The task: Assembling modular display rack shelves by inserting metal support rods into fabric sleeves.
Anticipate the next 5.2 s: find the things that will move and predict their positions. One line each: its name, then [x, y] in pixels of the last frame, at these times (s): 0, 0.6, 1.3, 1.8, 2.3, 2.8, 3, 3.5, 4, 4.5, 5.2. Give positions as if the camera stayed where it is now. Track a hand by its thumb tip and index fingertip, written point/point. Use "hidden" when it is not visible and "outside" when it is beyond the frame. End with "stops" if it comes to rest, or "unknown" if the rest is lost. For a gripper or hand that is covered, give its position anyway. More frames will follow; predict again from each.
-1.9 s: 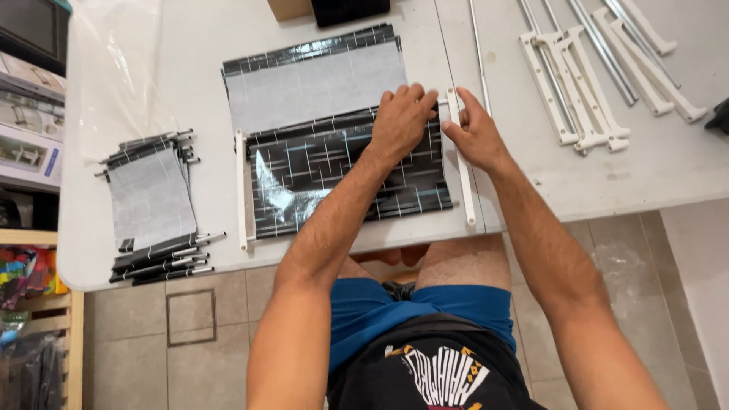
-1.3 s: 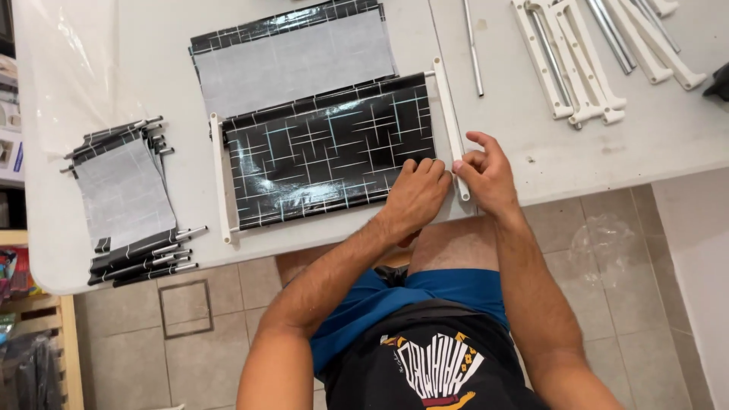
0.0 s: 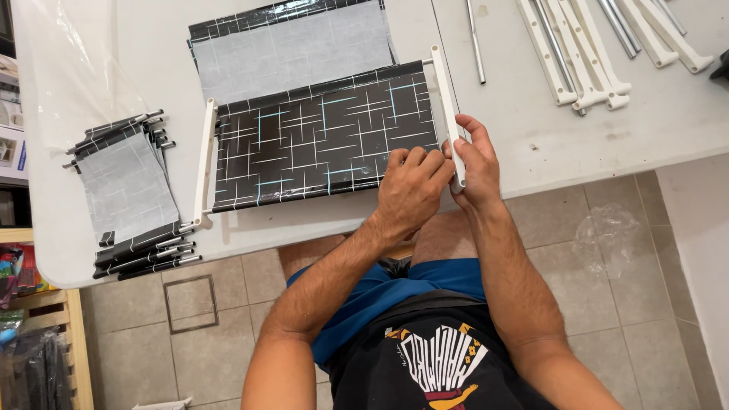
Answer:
black patterned shelf panel with rods: [325, 139] [324, 137] [338, 137] [369, 135] [379, 141] [377, 138] [382, 139] [359, 165] [364, 181] [362, 180] [373, 154]
white plastic side bracket: [448, 116] [449, 116] [457, 109] [488, 104] [509, 97] [512, 92] [517, 88] [534, 114] [520, 136] [509, 139] [517, 120]
left hand: [440, 166]/[446, 168] [436, 181]/[445, 171] [448, 182]/[454, 165] [261, 188]/[258, 188] [255, 194]/[266, 203] [250, 197]/[242, 186] [253, 209]/[257, 185] [141, 206]/[182, 154] [168, 187]/[178, 209] [190, 194]/[199, 209] [205, 190]/[242, 161]
right hand: [459, 142]/[460, 118] [458, 143]/[460, 120] [464, 141]/[469, 115] [498, 138]/[496, 107] [521, 113]/[499, 118] [513, 116]/[496, 123] [519, 111]/[505, 123] [641, 46]/outside [584, 63]/[570, 97] [564, 70]/[562, 101] [578, 78]/[514, 84]

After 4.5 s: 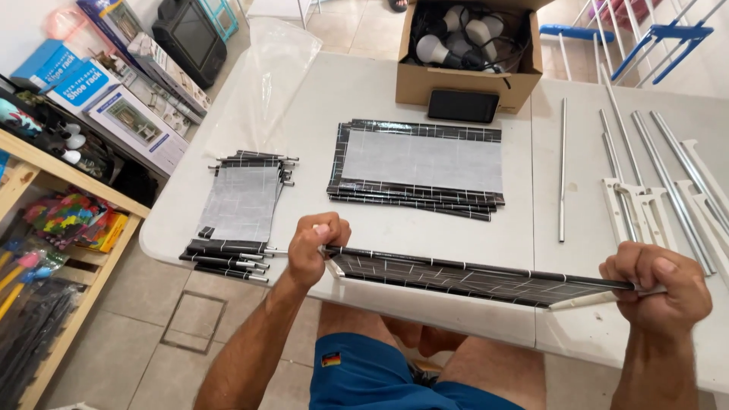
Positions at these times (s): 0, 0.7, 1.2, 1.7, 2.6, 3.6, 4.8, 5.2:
black patterned shelf panel with rods: [461, 278] [463, 261] [467, 238] [466, 243] [655, 193] [623, 198] [462, 159] [461, 163]
white plastic side bracket: [595, 298] [596, 286] [613, 250] [616, 247] [688, 306] [676, 306] [552, 171] [550, 181]
stack of large fabric sleeves: [417, 167] [417, 167] [417, 167] [417, 167] [425, 160] [424, 164] [447, 286] [435, 253]
black fabric sleeve with grey backing: [423, 161] [423, 161] [423, 161] [423, 161] [431, 154] [433, 164] [456, 284] [443, 254]
left hand: [327, 231]/[323, 244] [323, 231]/[352, 220] [323, 238]/[340, 260] [324, 245]/[337, 267] [418, 204]/[424, 185] [414, 194]/[417, 194] [433, 328]/[435, 327] [415, 293]/[423, 293]
right hand: [660, 264]/[651, 287] [663, 274]/[599, 255] [610, 286]/[580, 296] [602, 284]/[581, 299] [653, 313]/[634, 303] [643, 307]/[628, 291] [538, 201]/[554, 181] [639, 237]/[662, 218]

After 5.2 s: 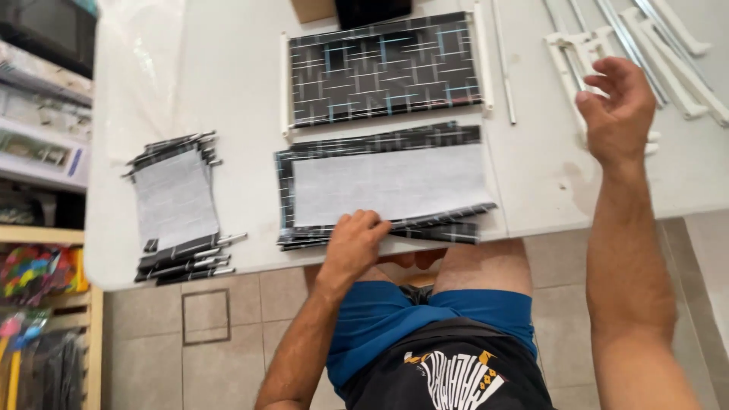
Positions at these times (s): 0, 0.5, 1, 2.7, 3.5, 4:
black fabric sleeve with grey backing: [390, 183] [393, 181] [382, 189] [351, 184] [372, 192] [356, 183]
metal support rod: [502, 55] [502, 55] [497, 50] [559, 230] [380, 221] [368, 223]
left hand: [379, 230]/[388, 226] [392, 241]/[388, 227] [439, 238]/[442, 219] [402, 219]/[404, 215] [456, 223]/[445, 223] [432, 219]/[426, 214]
right hand: [581, 93]/[601, 64] [525, 125]/[529, 109] [535, 114]/[537, 124] [673, 237]/[667, 222] [494, 227]/[486, 201] [449, 212]/[455, 185]

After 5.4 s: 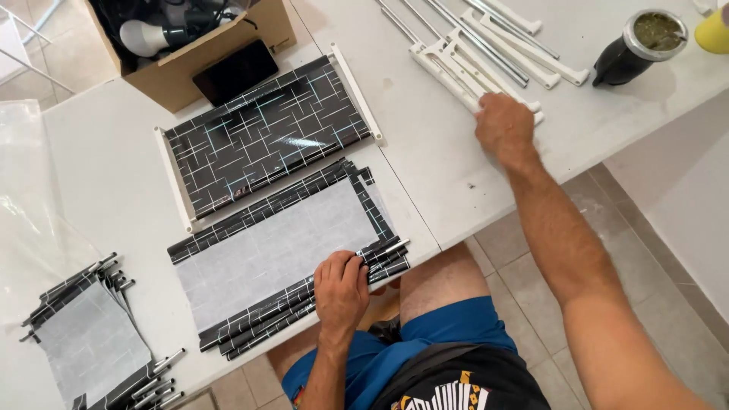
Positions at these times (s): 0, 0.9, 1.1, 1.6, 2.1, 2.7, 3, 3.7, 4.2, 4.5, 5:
black fabric sleeve with grey backing: [279, 253] [261, 270] [262, 272] [267, 271] [267, 272] [262, 276] [265, 261] [304, 249] [315, 244] [307, 246] [259, 233]
metal support rod: [308, 293] [290, 308] [291, 313] [291, 313] [291, 313] [285, 314] [288, 296] [327, 283] [329, 276] [326, 278] [269, 177]
metal support rod: [439, 63] [470, 81] [458, 132] [465, 215] [463, 217] [416, 180] [411, 166] [372, 168] [312, 194] [304, 191] [288, 262]
left hand: [366, 266]/[360, 261] [340, 284]/[326, 292] [324, 217]/[321, 207] [332, 195]/[332, 193] [332, 198]/[331, 195] [364, 202]/[379, 180] [310, 212]/[304, 210] [339, 197]/[331, 196] [344, 193]/[333, 199] [336, 196]/[326, 198] [324, 246]/[324, 242]
right hand: [480, 115]/[484, 112] [493, 147]/[491, 147] [489, 185]/[480, 170] [493, 224]/[489, 217] [489, 227]/[485, 218] [427, 184]/[415, 177] [422, 170]/[416, 167] [431, 140]/[436, 144] [388, 169]/[389, 155] [396, 175]/[396, 145] [449, 170]/[446, 165]

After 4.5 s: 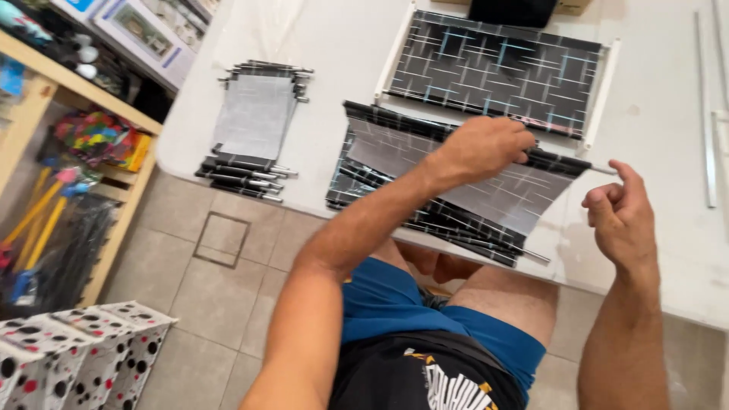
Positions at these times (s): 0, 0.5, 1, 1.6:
black fabric sleeve with grey backing: [461, 180] [468, 134] [453, 174] [461, 178]
metal support rod: [447, 216] [504, 100] [482, 139] [482, 139]
metal support rod: [484, 139] [455, 175] [441, 221] [448, 226]
left hand: [525, 161]/[516, 156] [504, 186]/[512, 182] [459, 242]/[455, 230] [471, 250]/[471, 242]
right hand: [594, 186]/[611, 163] [641, 222]/[635, 217] outside outside

